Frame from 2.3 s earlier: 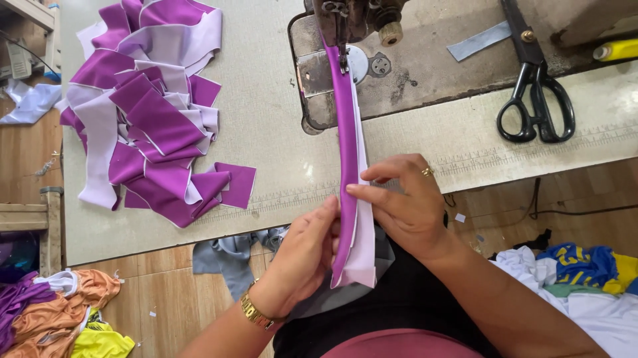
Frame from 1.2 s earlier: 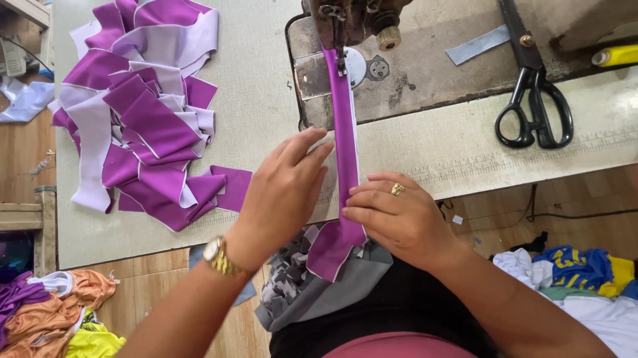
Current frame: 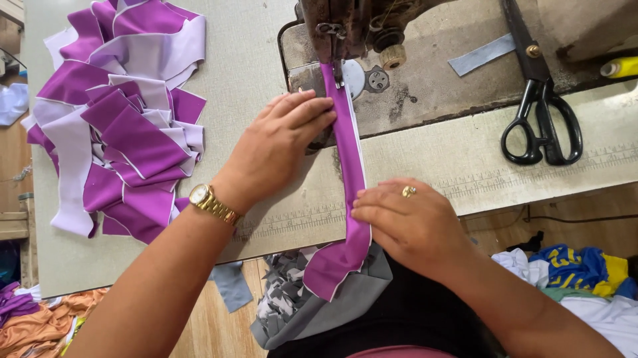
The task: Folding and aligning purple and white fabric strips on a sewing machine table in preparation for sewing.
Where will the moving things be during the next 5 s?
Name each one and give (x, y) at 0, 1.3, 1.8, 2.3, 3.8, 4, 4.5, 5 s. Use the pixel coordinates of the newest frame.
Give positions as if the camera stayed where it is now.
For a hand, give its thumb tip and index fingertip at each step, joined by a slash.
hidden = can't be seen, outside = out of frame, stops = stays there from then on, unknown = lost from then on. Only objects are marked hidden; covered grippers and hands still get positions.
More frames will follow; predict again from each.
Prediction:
purple and white fabric strip: (352, 169) (345, 146) (343, 162) (346, 183) (345, 142) stops
left hand: (310, 142)/(338, 113) (360, 189)/(338, 193) (348, 235)/(331, 198) (357, 268)/(331, 255) (306, 138)/(323, 130) (304, 153)/(340, 125) (313, 140)/(347, 115) (322, 170)/(334, 169)
right hand: (362, 217)/(351, 214) (374, 196)/(360, 185) (388, 208)/(387, 199) (364, 252)/(354, 232) (357, 179)/(345, 177) (354, 179)/(343, 175) (355, 178)/(343, 173) (358, 204)/(348, 189)

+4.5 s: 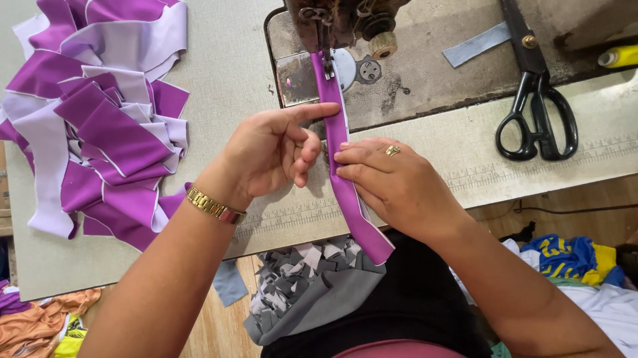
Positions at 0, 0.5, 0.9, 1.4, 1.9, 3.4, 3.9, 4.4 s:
purple and white fabric strip: (337, 134) (337, 136) (340, 144) (340, 153) (341, 157) (337, 135) (336, 126) (333, 97)
left hand: (303, 137)/(339, 110) (312, 170)/(325, 168) (365, 273)/(350, 269) (344, 260)/(354, 266) (358, 274)/(357, 276) (301, 130)/(331, 109) (318, 150)/(336, 133) (313, 128)/(333, 111)
right hand: (347, 178)/(335, 172) (351, 204)/(340, 189) (371, 237)/(356, 229) (386, 245)/(385, 228) (370, 260)/(371, 253) (355, 234)/(350, 240) (357, 215)/(346, 221) (355, 177)/(341, 182)

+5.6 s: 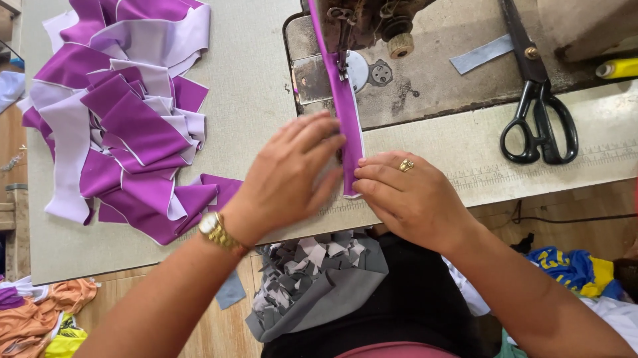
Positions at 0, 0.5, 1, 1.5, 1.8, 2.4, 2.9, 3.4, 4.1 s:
purple and white fabric strip: (343, 94) (345, 93) (343, 91) (337, 78) (336, 80) (337, 84) (337, 82) (336, 80) (329, 67)
left hand: (339, 170)/(345, 146) (321, 143)/(338, 127) (326, 131)/(344, 117) (337, 143)/(345, 115) (345, 148)/(345, 143) (342, 138)/(343, 129) (338, 140)/(344, 113) (335, 131)/(342, 102) (328, 118)/(336, 84)
right hand: (357, 187)/(353, 186) (358, 185)/(355, 186) (358, 178)/(351, 177) (351, 145)/(347, 139) (350, 149)/(348, 143) (353, 144)/(349, 130) (351, 145)/(350, 109) (370, 125)/(383, 101) (488, 95)/(506, 78)

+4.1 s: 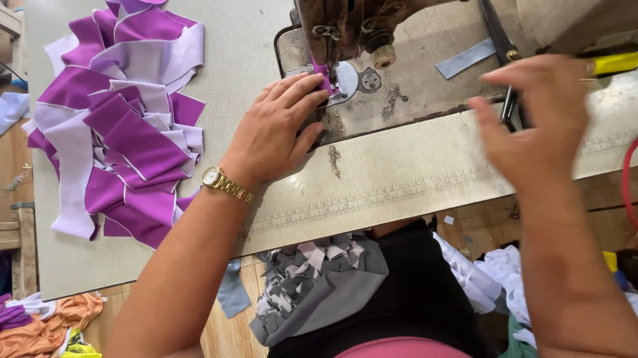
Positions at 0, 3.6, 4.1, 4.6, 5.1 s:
purple and white fabric strip: (145, 214) (145, 214) (145, 214) (153, 223) (227, 258)
left hand: (323, 126)/(329, 93) (332, 128)/(323, 74) (311, 68)/(313, 32) (256, 195)/(243, 193) (381, 330)/(381, 310)

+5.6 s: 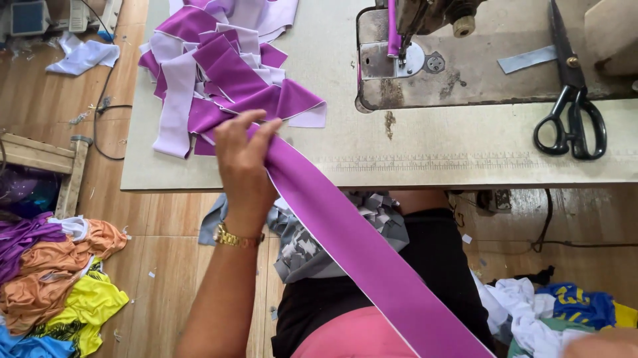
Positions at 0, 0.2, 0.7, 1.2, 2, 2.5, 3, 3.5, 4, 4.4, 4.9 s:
purple and white fabric strip: (354, 244) (358, 239) (434, 296) (431, 261) (445, 259) (426, 254) (426, 271) (433, 269) (436, 272) (428, 270) (434, 270)
gray cloth holding fabric scraps: (324, 244) (324, 244) (324, 244) (353, 228) (333, 258) stops
left hand: (272, 132)/(274, 123) (259, 134)/(271, 120) (428, 311)/(443, 294) (363, 252)/(365, 216) (423, 278)/(410, 273) (389, 246)/(376, 244) (423, 248)/(418, 243) (422, 260)/(425, 258) (455, 244)/(456, 230) (425, 221)/(431, 194) (446, 214)/(442, 190)

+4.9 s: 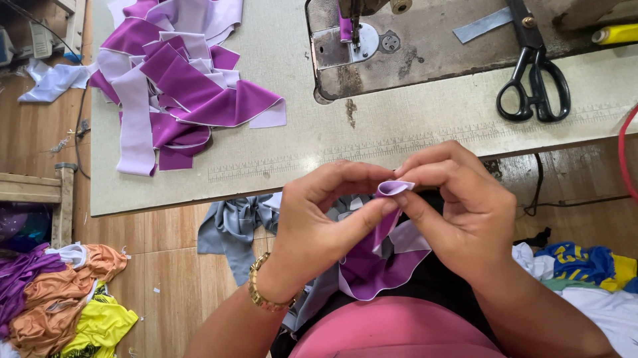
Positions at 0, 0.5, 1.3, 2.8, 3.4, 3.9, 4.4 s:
purple and white fabric strip: (379, 264) (373, 243) (379, 196) (375, 180) (370, 186) stops
left hand: (395, 202)/(389, 178) (362, 144)/(357, 133) (351, 68)/(349, 63) (351, 52)/(349, 46) (354, 72)/(354, 72) (348, 75)/(354, 75) (342, 75)/(352, 66)
right hand: (393, 190)/(399, 185) (368, 178)/(389, 154) (368, 111)/(375, 102) (356, 100)/(359, 81) (357, 96)/(357, 82) stops

